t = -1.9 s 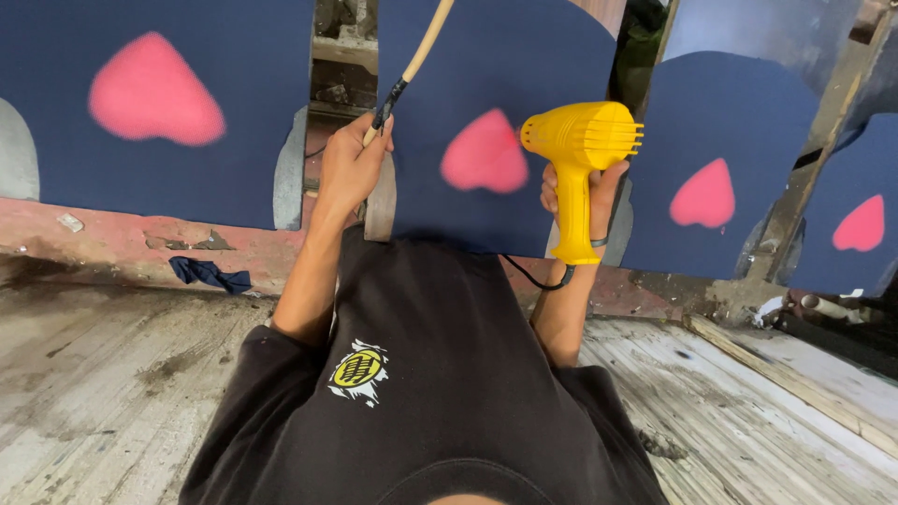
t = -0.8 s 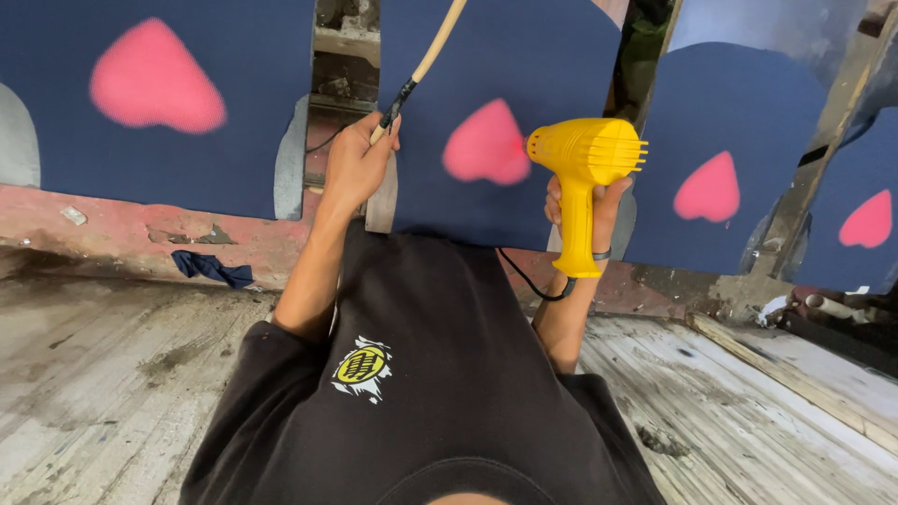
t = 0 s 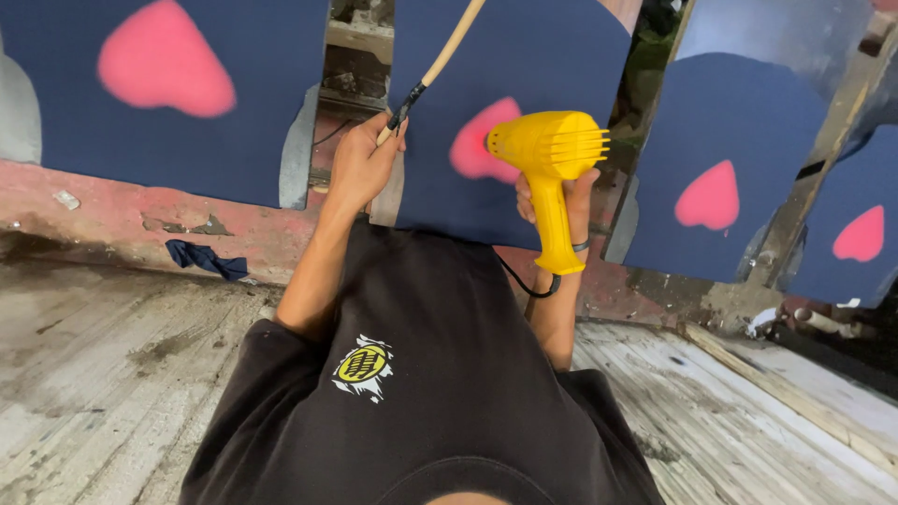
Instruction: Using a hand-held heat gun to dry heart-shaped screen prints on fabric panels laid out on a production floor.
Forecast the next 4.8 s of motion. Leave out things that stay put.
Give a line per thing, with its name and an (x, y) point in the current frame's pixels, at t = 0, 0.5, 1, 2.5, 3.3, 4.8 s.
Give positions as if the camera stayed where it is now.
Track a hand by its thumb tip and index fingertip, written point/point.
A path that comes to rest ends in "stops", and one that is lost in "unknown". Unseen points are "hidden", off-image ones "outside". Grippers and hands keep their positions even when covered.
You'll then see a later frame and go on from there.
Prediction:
yellow heat gun: (549, 160) (585, 186) (516, 164) (509, 187) (556, 210) (583, 132)
right hand: (599, 172)/(524, 147) (631, 206)/(566, 168) (571, 176)/(493, 154) (560, 202)/(488, 173) (606, 234)/(537, 195) (636, 149)/(562, 117)

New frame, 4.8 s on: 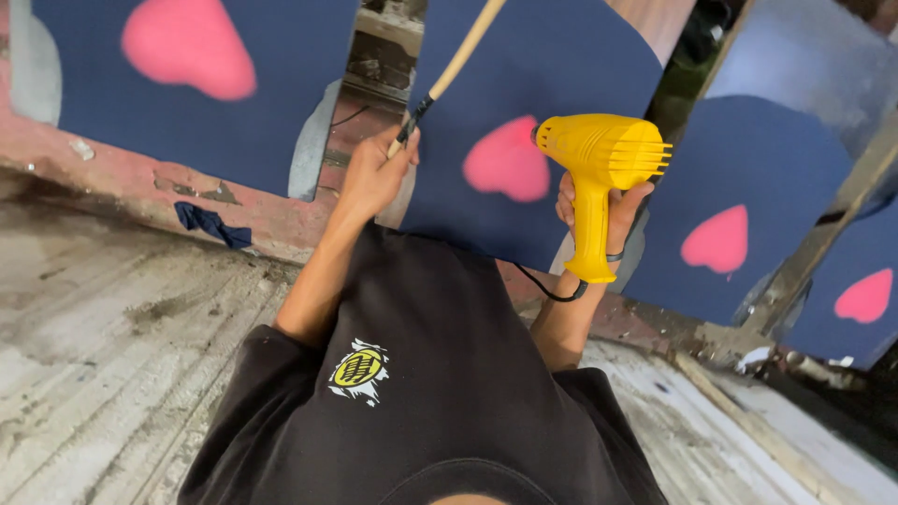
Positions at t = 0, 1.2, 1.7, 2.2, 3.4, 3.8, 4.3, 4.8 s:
yellow heat gun: (598, 164) (229, 44) outside outside (149, 13) (223, 53) (189, 46) (201, 69)
beige rod with black tape: (434, 94) outside outside outside outside outside outside outside
left hand: (416, 133)/(415, 166) outside outside outside outside outside outside outside
right hand: (648, 189)/(579, 146) (303, 100)/(210, 24) outside (243, 20)/outside (190, 31)/outside (259, 83)/(212, 30) (230, 75)/(179, 30) (235, 99)/(195, 47)

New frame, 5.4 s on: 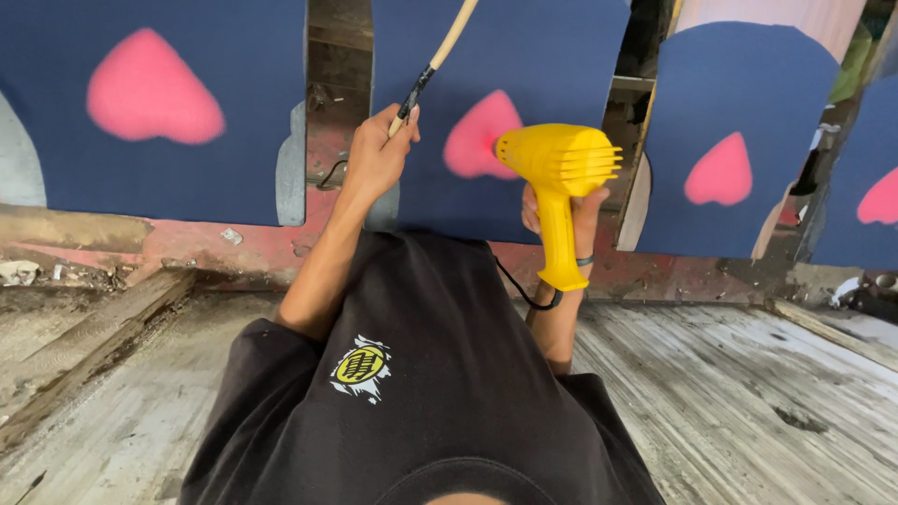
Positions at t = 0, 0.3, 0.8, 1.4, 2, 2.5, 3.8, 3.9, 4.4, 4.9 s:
yellow heat gun: (556, 171) (519, 164) (571, 182) (547, 187) (541, 188) (593, 208) (593, 197) (594, 182) (571, 116) (510, 187)
beige rod with black tape: (435, 63) (427, 68) (443, 67) (438, 60) (438, 66) (442, 62) (436, 65) (431, 63) (406, 94) (338, 125)
left hand: (412, 111)/(414, 143) (403, 113)/(410, 145) (419, 111)/(421, 145) (413, 107)/(420, 142) (415, 110)/(419, 145) (418, 107)/(422, 142) (419, 108)/(409, 143) (412, 108)/(414, 140) (391, 134)/(399, 163) (303, 190)/(314, 217)
right hand: (609, 192)/(533, 155) (576, 174)/(492, 150) (624, 206)/(547, 167) (597, 208)/(524, 175) (592, 206)/(518, 178) (643, 238)/(579, 188) (643, 224)/(567, 215) (647, 212)/(583, 165) (629, 130)/(551, 101) (559, 210)/(492, 179)

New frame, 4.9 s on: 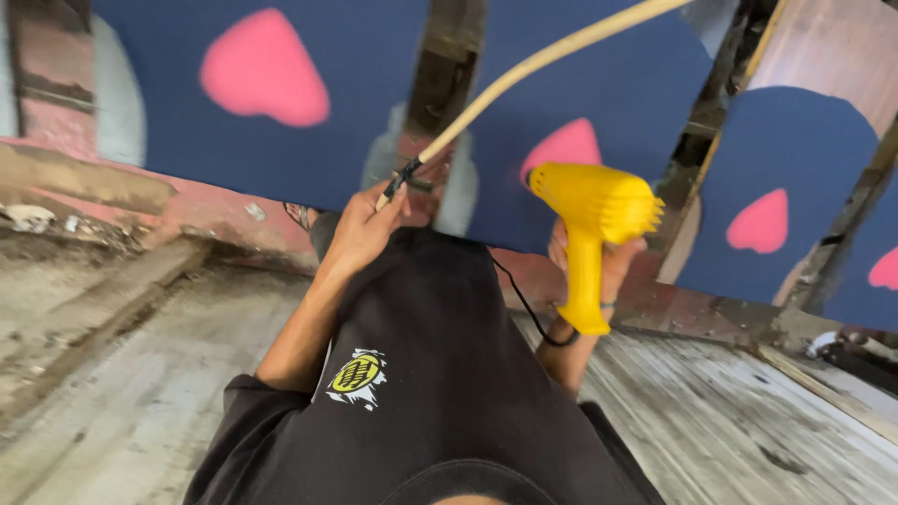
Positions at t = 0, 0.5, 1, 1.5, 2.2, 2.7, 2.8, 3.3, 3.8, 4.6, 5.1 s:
yellow heat gun: (591, 213) (415, 171) (323, 9) (254, 9) (209, 28) (278, 65) (251, 53) (248, 64) (267, 92) (275, 102) (264, 111)
beige rod with black tape: (449, 133) (78, 22) outside outside outside outside outside outside outside outside outside
left hand: (403, 190)/(408, 216) (62, 73)/(101, 124) outside/(43, 22) outside outside outside outside outside outside outside outside
right hand: (638, 242)/(572, 203) (480, 220)/(409, 162) (382, 38)/(300, 9) (286, 31)/(239, 19) (246, 49)/(203, 50) (315, 89)/(262, 69) (289, 78)/(238, 76) (285, 86)/(238, 80) (302, 117)/(252, 93) (304, 127)/(259, 96) (298, 139)/(250, 117)

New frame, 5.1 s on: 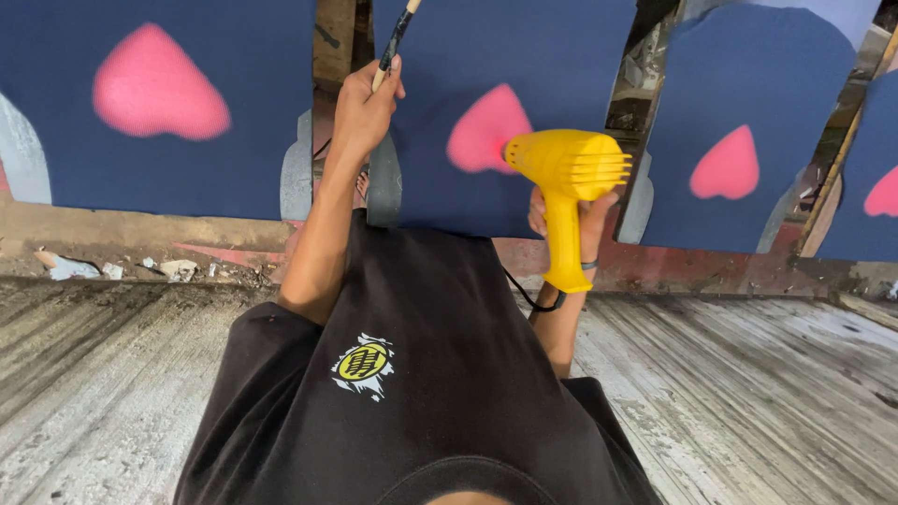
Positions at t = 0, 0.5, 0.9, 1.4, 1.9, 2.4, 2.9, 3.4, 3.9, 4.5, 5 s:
yellow heat gun: (565, 177) (527, 172) (592, 191) (543, 184) (533, 193) (597, 191) (588, 117) (522, 140) (534, 190) (571, 149) (303, 127)
beige rod with black tape: (408, 13) (401, 18) (408, 16) (400, 22) (400, 29) (411, 13) (376, 28) (379, 46) (387, 64) (363, 133) outside
left hand: (397, 60)/(394, 102) (389, 67)/(389, 108) (399, 60)/(395, 104) (390, 69)/(390, 110) (392, 73)/(391, 112) (402, 57)/(397, 100) (368, 73)/(369, 113) (368, 95)/(368, 129) (373, 110)/(371, 145) (356, 178)/(359, 212) outside
right hand: (616, 198)/(537, 180) (576, 189)/(503, 181) (641, 217)/(565, 192) (594, 204)/(518, 189) (582, 213)/(504, 193) (647, 219)/(572, 205) (647, 134)/(562, 136) (587, 151)/(510, 162) (586, 213)/(508, 196) (627, 174)/(561, 130) (383, 146)/(279, 89)

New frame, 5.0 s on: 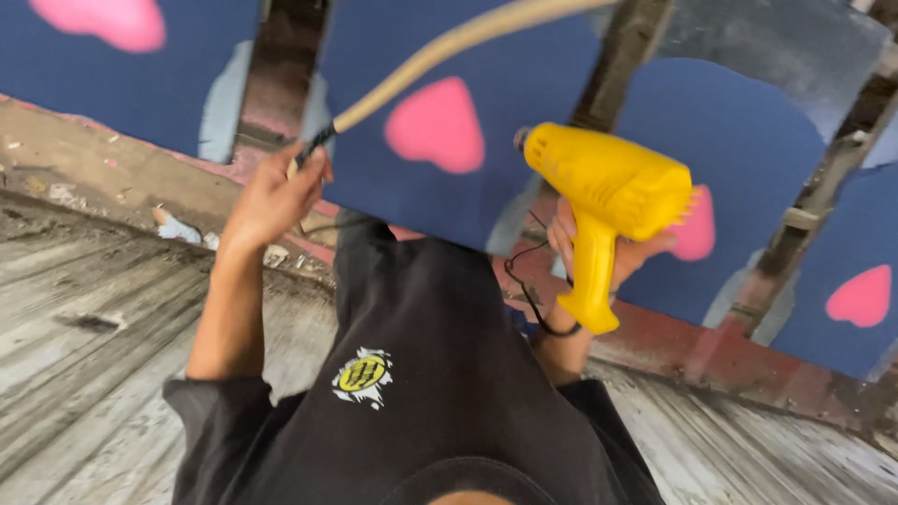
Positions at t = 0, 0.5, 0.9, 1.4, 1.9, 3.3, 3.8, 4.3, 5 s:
yellow heat gun: (605, 198) (478, 68) (512, 96) (481, 94) (516, 123) (448, 113) (497, 144) (480, 154) (460, 151)
beige rod with black tape: (359, 111) outside outside (257, 3) (278, 11) (297, 25) (317, 25) (313, 22) (313, 34)
left hand: (324, 152)/(324, 182) (171, 21)/(190, 62) (229, 38)/(244, 75) (236, 49)/(253, 84) (259, 57)/(271, 91) (278, 88)/(275, 101) (292, 72)/(302, 106) (297, 70)/(287, 104) (296, 83)/(285, 110)
right hand: (674, 230)/(605, 167) (527, 90)/(457, 80) (563, 120)/(494, 76) (531, 111)/(460, 80) (566, 142)/(495, 110) (494, 131)/(430, 131) (546, 165)/(478, 130) (524, 179)/(459, 165) (505, 173)/(440, 156)

